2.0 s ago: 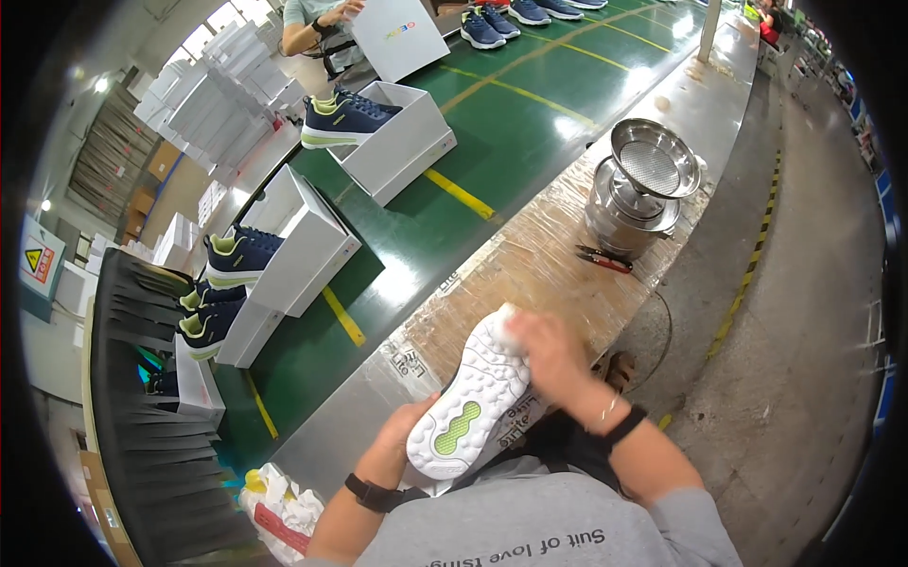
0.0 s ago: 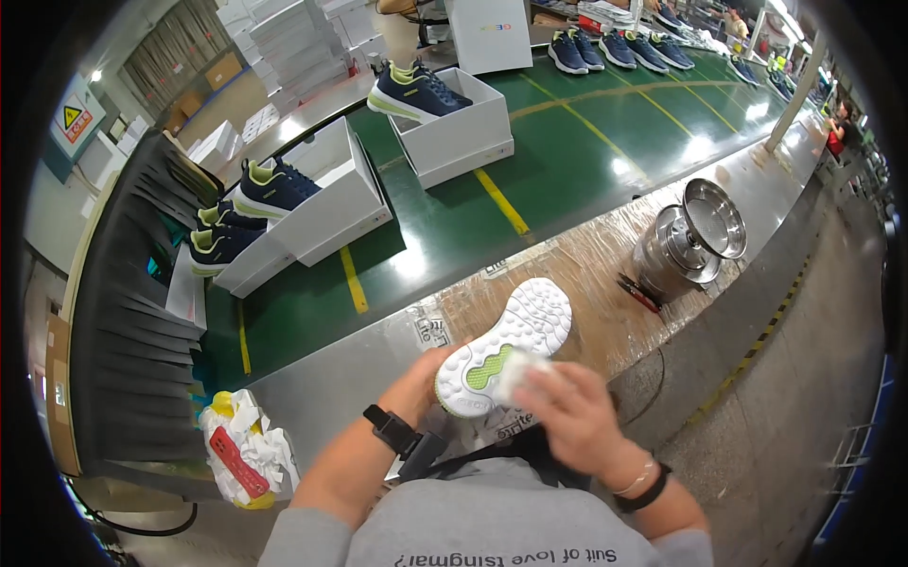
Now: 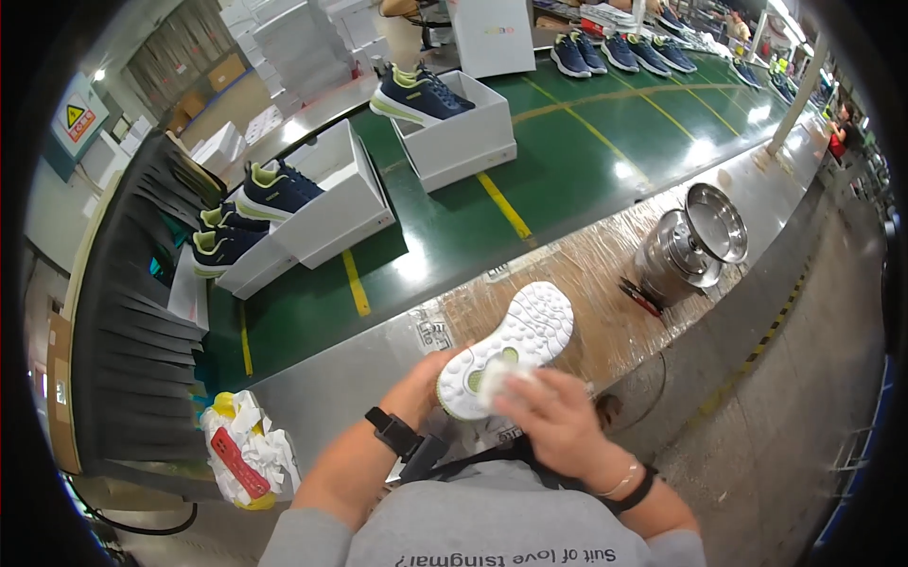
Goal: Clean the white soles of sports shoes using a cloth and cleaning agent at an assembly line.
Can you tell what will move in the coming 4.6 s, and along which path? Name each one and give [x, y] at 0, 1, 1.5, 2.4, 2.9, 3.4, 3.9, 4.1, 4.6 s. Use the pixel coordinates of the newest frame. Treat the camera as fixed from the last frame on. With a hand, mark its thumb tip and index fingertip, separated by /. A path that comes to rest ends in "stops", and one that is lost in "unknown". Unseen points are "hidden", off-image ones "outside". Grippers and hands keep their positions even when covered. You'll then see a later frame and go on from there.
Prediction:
white cleaning cloth: [495, 381] [555, 325] [542, 323] [604, 288] [694, 245] [709, 224] [561, 359] [495, 394] [537, 373]
navy sports shoe with white sole: [505, 349] [267, 149] [297, 158] [259, 180] stops
navy sports shoe with white sole: [416, 101] [416, 101] [416, 101] [388, 124] [379, 161] [474, 398] [466, 401] stops
left hand: [470, 341]/[490, 355] [288, 150]/[287, 149] [290, 171]/[288, 157] [358, 131]/[357, 125] [334, 176]/[313, 176] [439, 379]/[463, 390] [438, 391]/[464, 397] [429, 396]/[453, 404] [418, 402]/[441, 412]
right hand: [533, 418]/[504, 399] [576, 345]/[563, 323] [566, 338]/[552, 318] [624, 298]/[621, 272] [709, 267]/[699, 251] [732, 241]/[718, 207] [564, 389]/[554, 362] [520, 426]/[502, 401] [555, 405]/[543, 380]

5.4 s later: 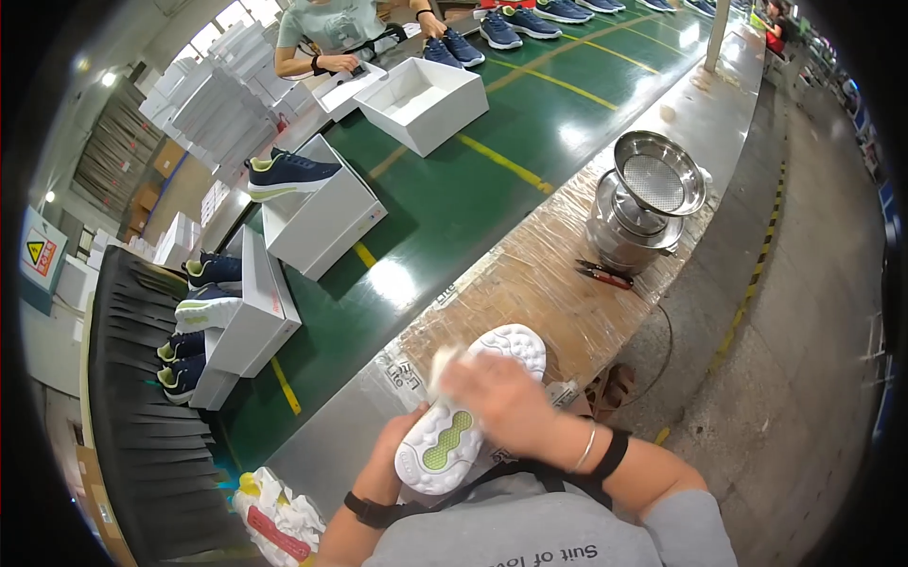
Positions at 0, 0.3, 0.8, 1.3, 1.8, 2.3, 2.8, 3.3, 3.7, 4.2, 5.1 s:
white cleaning cloth: [445, 367] [466, 357] [517, 306] [502, 437] [497, 333] [484, 294] [540, 277] [547, 279] [545, 293] [543, 281] [575, 303]
navy sports shoe with white sole: [465, 411] [469, 407] [476, 389] [490, 360] [485, 359] [473, 364] [476, 357] [481, 348] [255, 212] [244, 263] [244, 263]
navy sports shoe with white sole: [291, 174] [291, 174] [291, 174] [291, 174] [291, 174] [291, 174] [291, 174] [291, 174] [291, 174] [303, 196] [243, 164]
left hand: [421, 403]/[444, 411] [426, 401]/[450, 410] [431, 382]/[456, 385] [455, 337]/[476, 333] [471, 350]/[491, 352] [462, 355]/[478, 356] unknown
right hand: [480, 396]/[451, 381] [493, 396]/[463, 378] [542, 325]/[524, 302] [541, 456]/[512, 453] [527, 356]/[499, 340] [514, 313]/[488, 298] [554, 291]/[537, 276] [567, 287]/[551, 272] [568, 301]/[551, 283] [562, 283]/[552, 268] [587, 299]/[576, 277]

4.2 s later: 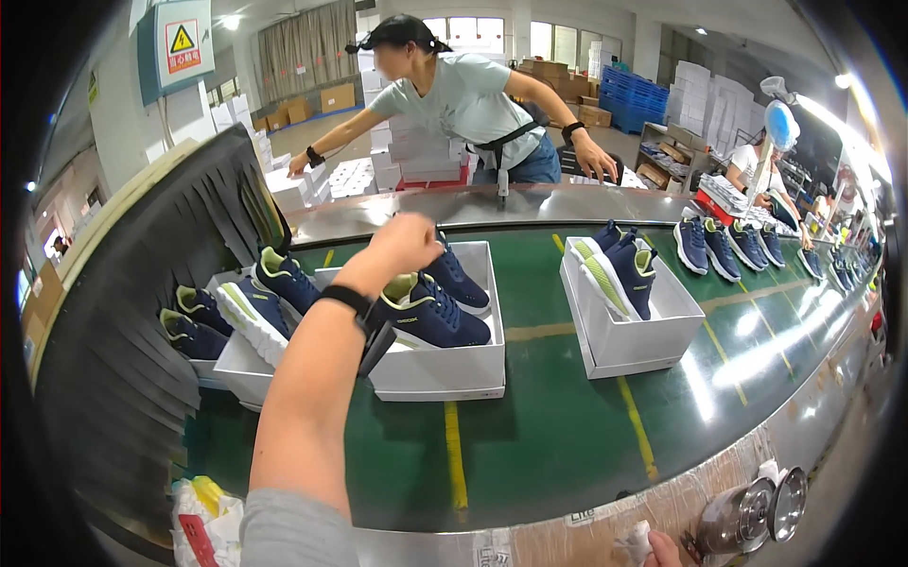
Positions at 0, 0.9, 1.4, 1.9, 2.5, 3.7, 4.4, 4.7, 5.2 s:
white cleaning cloth: [637, 543] outside outside outside outside outside outside outside [602, 560]
navy sports shoe with white sole: [451, 275] [432, 198] outside outside outside outside [437, 441] [317, 217] [362, 278]
left hand: [436, 252]/[425, 250] [414, 211]/[396, 193] outside outside outside [516, 566]/outside [392, 420]/[381, 397] [319, 224]/[323, 214] [333, 277]/[336, 271]
right hand: [652, 554]/[652, 537] outside/[666, 555] outside outside outside outside outside outside outside/[618, 556]

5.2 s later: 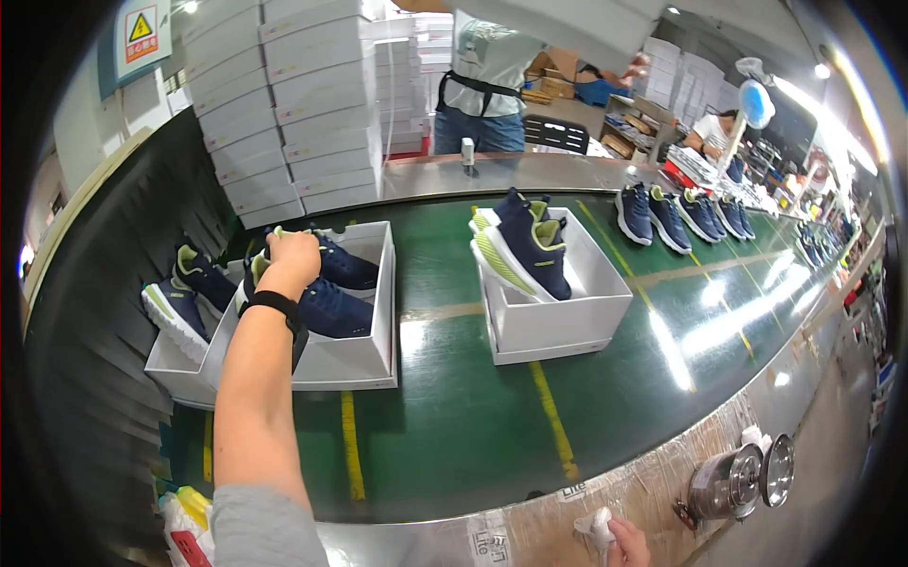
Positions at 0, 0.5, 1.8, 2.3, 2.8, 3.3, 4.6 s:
white cleaning cloth: [599, 529] [628, 542] outside outside [575, 531] outside [631, 500]
navy sports shoe with white sole: [335, 261] [295, 283] stops
navy sports shoe with white sole: [525, 254] [509, 259] [519, 559] [524, 556] [535, 554] [531, 533] [528, 463]
left hand: [305, 261]/[307, 255] [514, 263]/[506, 252] outside [512, 550]/[531, 564] [516, 543]/[532, 554] [513, 530]/[522, 539] [491, 448]/[498, 462]
right hand: [614, 543]/[614, 524] [636, 548]/[626, 536] outside outside [586, 551]/[573, 537] outside [639, 514]/[638, 498]

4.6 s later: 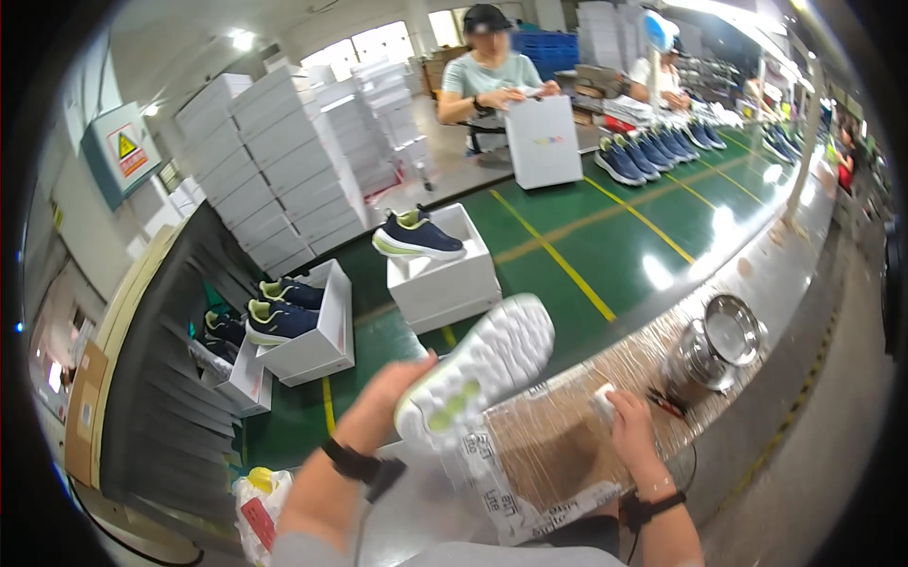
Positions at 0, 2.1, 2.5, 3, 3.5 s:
white cleaning cloth: [604, 401] [520, 489] [504, 470] [578, 446] [540, 432]
navy sports shoe with white sole: [477, 371] [380, 279] stops
navy sports shoe with white sole: [418, 237] [505, 481] [501, 483] [497, 478] [529, 473]
left hand: [432, 355]/[448, 372] [466, 468]/[480, 481] [461, 472]/[476, 480] [463, 467]/[487, 473] [492, 460]/[507, 467]
right hand: [619, 415]/[610, 397] [553, 500]/[541, 483] [522, 494]/[506, 477] [587, 474]/[580, 454] [558, 462]/[540, 441]

